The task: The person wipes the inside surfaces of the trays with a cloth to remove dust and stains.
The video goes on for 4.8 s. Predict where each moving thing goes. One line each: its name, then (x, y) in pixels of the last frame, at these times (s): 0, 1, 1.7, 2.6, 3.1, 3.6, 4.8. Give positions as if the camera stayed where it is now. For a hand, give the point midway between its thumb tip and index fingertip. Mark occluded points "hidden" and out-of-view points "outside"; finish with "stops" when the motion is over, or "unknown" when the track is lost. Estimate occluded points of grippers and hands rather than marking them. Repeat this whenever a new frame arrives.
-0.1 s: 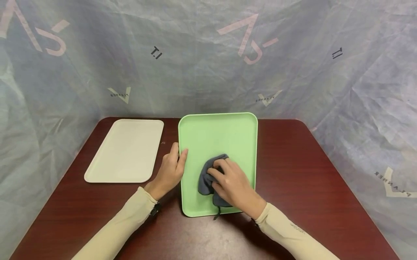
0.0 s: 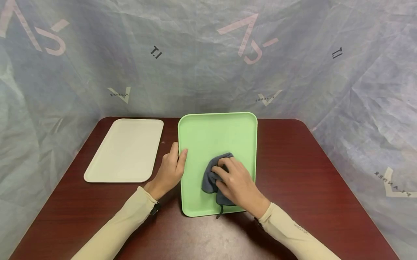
dark blue-grey cloth: (219, 178) (240, 183) (209, 183) (194, 187) (202, 185) (225, 182) (242, 187)
right hand: (215, 174) (239, 176) (205, 179) (186, 185) (197, 183) (221, 178) (239, 181)

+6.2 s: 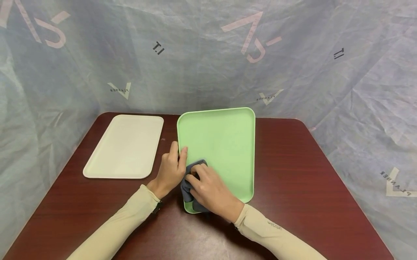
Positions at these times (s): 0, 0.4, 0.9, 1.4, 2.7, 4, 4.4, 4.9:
dark blue-grey cloth: (195, 185) (196, 189) (202, 189) (223, 187) (242, 186) (197, 190) (198, 189) (200, 192)
left hand: (185, 151) (185, 152) (186, 152) (186, 153) (187, 152) (193, 153) (197, 153) (201, 152)
right hand: (189, 183) (189, 188) (198, 188) (221, 183) (240, 179) (193, 188) (195, 187) (197, 190)

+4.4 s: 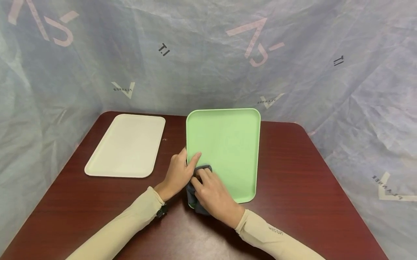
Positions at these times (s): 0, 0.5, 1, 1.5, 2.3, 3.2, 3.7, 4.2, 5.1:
dark blue-grey cloth: (200, 188) (202, 192) (215, 190) (241, 188) (245, 191) (218, 190) (199, 188) (198, 189) (214, 191)
right hand: (197, 186) (199, 190) (212, 188) (238, 182) (243, 186) (215, 187) (196, 186) (195, 186) (211, 189)

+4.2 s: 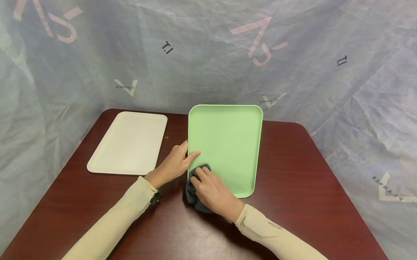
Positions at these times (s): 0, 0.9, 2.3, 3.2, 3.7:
dark blue-grey cloth: (200, 188) (216, 189) (244, 192) (225, 199) (198, 204)
right hand: (197, 185) (213, 188) (245, 188) (224, 194) (196, 198)

